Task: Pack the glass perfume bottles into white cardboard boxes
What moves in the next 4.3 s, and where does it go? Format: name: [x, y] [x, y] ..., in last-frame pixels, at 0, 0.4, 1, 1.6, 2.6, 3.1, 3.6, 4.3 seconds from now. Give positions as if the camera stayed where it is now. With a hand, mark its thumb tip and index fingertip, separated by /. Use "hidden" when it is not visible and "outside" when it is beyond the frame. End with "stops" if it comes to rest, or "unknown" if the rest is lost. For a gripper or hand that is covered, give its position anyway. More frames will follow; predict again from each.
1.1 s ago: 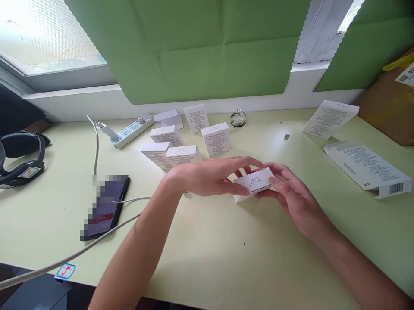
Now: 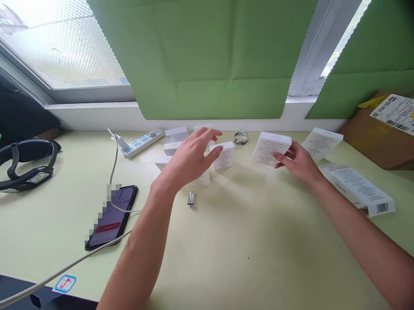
small white perfume box: [271, 150] [242, 150] stops
white printed carton with open flap: [356, 188] [356, 188] [322, 197] [290, 205] [276, 188] [268, 187] stops
closed white box with printed text: [322, 144] [322, 144] [322, 144] [322, 144] [322, 144] [322, 146] [329, 146] [330, 147]
left hand: [223, 148]/[226, 138] [218, 160]/[222, 149] [218, 160]/[221, 148] [281, 194]/[278, 179] [264, 189]/[269, 189] [245, 195]/[254, 203] unknown
right hand: [273, 155]/[277, 147] [244, 152]/[244, 145] unknown

